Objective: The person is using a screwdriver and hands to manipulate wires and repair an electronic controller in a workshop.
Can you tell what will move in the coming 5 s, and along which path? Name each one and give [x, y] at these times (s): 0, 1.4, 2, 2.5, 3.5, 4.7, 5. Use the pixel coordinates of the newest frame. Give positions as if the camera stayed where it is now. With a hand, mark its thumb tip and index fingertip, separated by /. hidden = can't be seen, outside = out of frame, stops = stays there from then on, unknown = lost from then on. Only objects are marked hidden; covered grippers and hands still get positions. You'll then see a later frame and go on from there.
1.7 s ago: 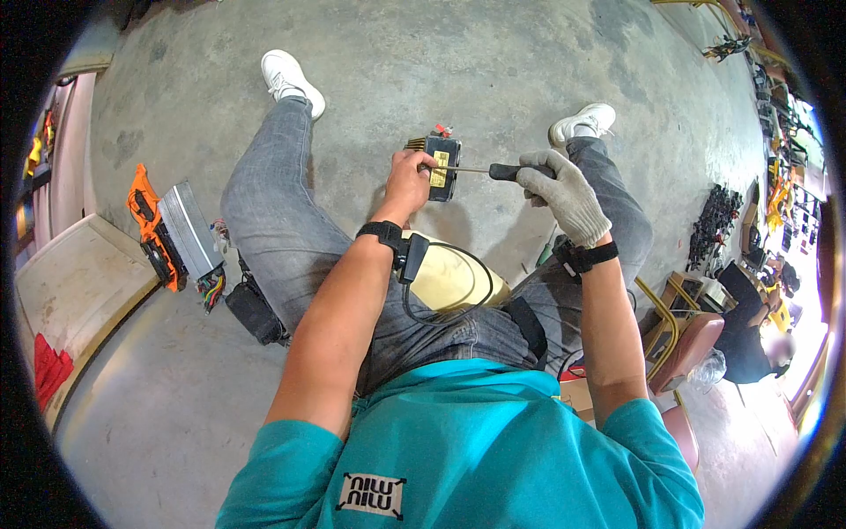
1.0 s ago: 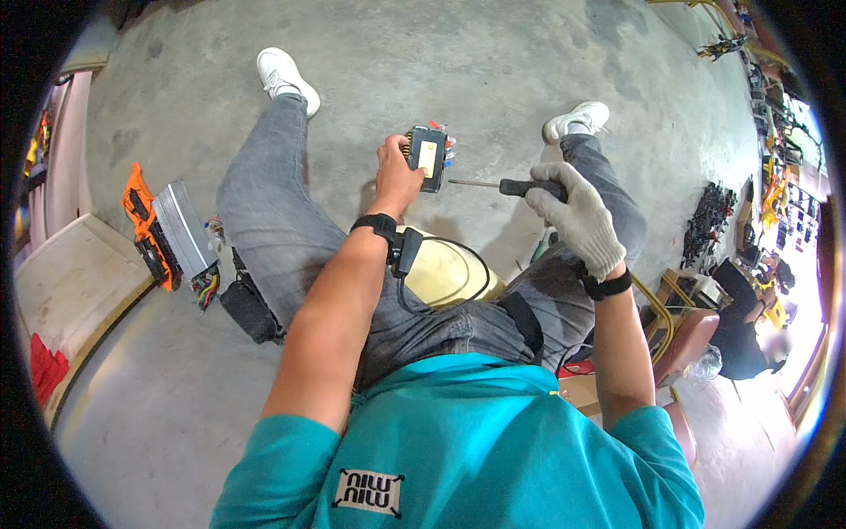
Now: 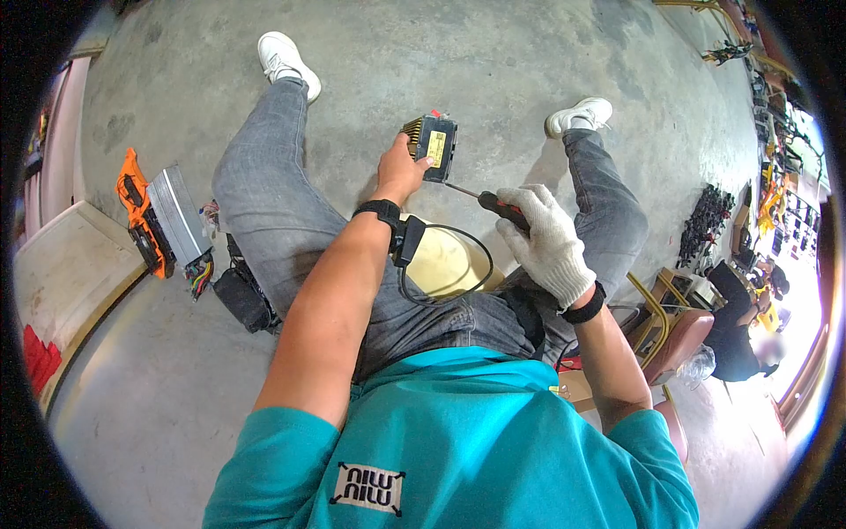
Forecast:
screwdriver with black and red handle: [490, 201] [473, 197] [481, 201] [483, 203] [486, 198] [481, 198] [478, 198]
right hand: [504, 221]/[503, 194] [491, 224]/[475, 197] [488, 223]/[490, 184] [494, 219]/[503, 176] [497, 217]/[507, 174] [496, 218]/[488, 193] [497, 222]/[492, 197]

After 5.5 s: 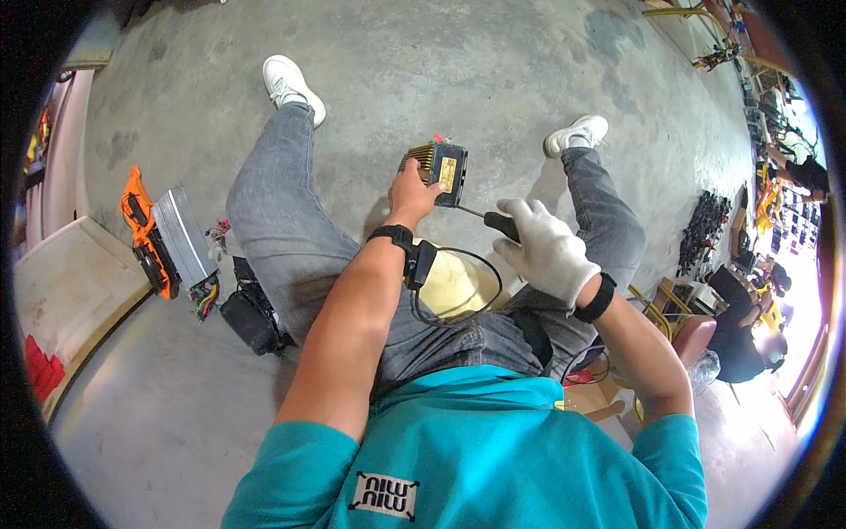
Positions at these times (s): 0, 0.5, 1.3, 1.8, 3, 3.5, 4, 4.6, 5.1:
screwdriver with black and red handle: [493, 220] [492, 219] [487, 218] [521, 187] [517, 108] [522, 121] [507, 187] stops
left hand: [438, 182]/[413, 163] [439, 182]/[413, 160] [440, 183]/[414, 163] [435, 183]/[408, 159] [428, 178]/[428, 164] [423, 177]/[421, 166] [426, 173]/[431, 158] [430, 176]/[433, 171] [430, 177]/[431, 172]
right hand: [508, 233]/[506, 209] [504, 235]/[510, 208] [505, 237]/[498, 214] [539, 197]/[541, 181] [519, 110]/[521, 115] [540, 129]/[538, 123] [531, 193]/[527, 187] stops

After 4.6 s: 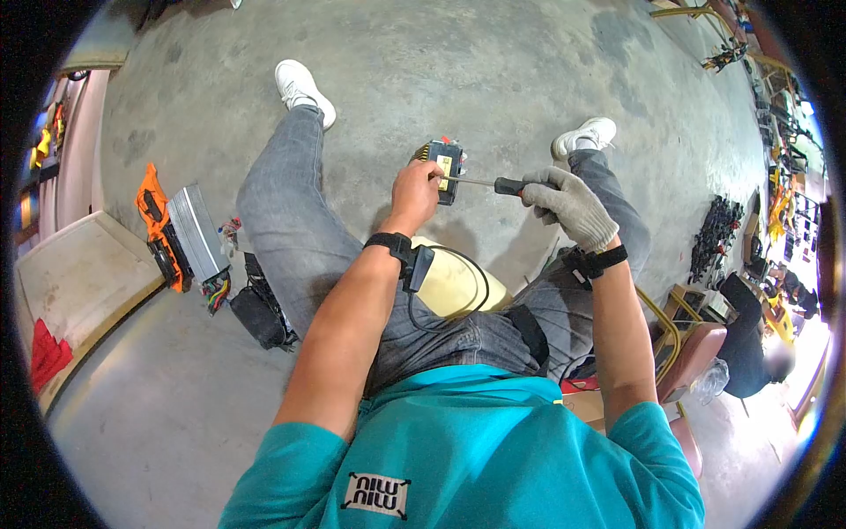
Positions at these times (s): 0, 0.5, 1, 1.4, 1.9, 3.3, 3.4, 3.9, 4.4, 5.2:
screwdriver with black and red handle: [502, 185] [503, 183] [503, 185] [502, 183] [499, 178] [506, 144] [505, 144] [500, 141] stops
left hand: [433, 177]/[436, 171] [433, 177]/[434, 172] [434, 177]/[434, 172] [433, 177]/[435, 171] [434, 177]/[434, 170] [430, 178]/[416, 162] stops
right hand: [526, 190]/[523, 186] [528, 190]/[524, 184] [527, 189]/[525, 184] [525, 191]/[525, 182] [521, 188]/[523, 166] [524, 149]/[527, 125] [524, 148]/[527, 125] [520, 145]/[517, 123] [513, 148]/[508, 127] [509, 141]/[517, 109]

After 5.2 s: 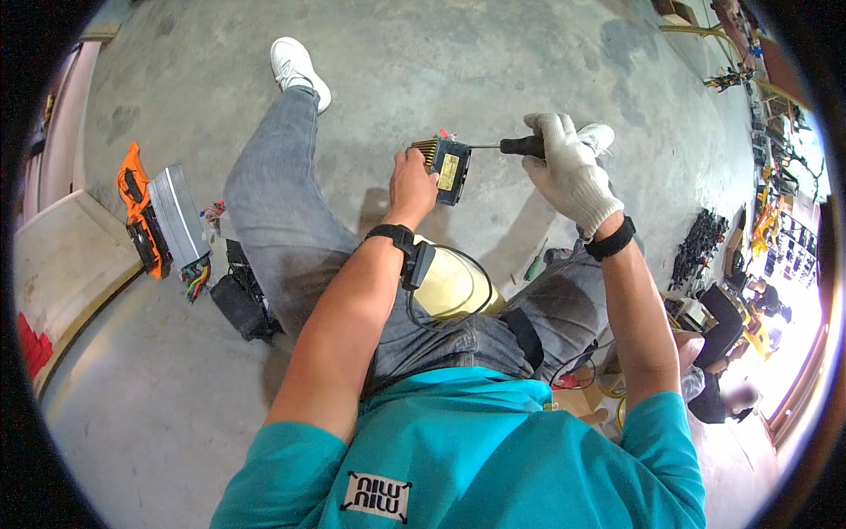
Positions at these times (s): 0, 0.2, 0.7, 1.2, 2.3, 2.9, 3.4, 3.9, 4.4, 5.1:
screwdriver with black and red handle: [510, 145] [510, 149] [510, 148] [510, 150] [527, 142] [494, 137] [491, 137] [540, 157] [507, 198] [506, 199]
left hand: [431, 174]/[417, 156] [430, 173]/[417, 155] [431, 173]/[418, 159] [432, 174]/[420, 160] [429, 180]/[418, 165] [415, 187]/[422, 175] [414, 190]/[418, 180] [424, 186]/[421, 181] stops
right hand: [523, 148]/[534, 116] [523, 147]/[539, 119] [521, 150]/[535, 117] [523, 152]/[539, 125] [543, 142]/[548, 127] [503, 135]/[506, 132] [501, 134]/[504, 132] [562, 164]/[558, 152] [532, 206]/[530, 191] [530, 205]/[526, 194]

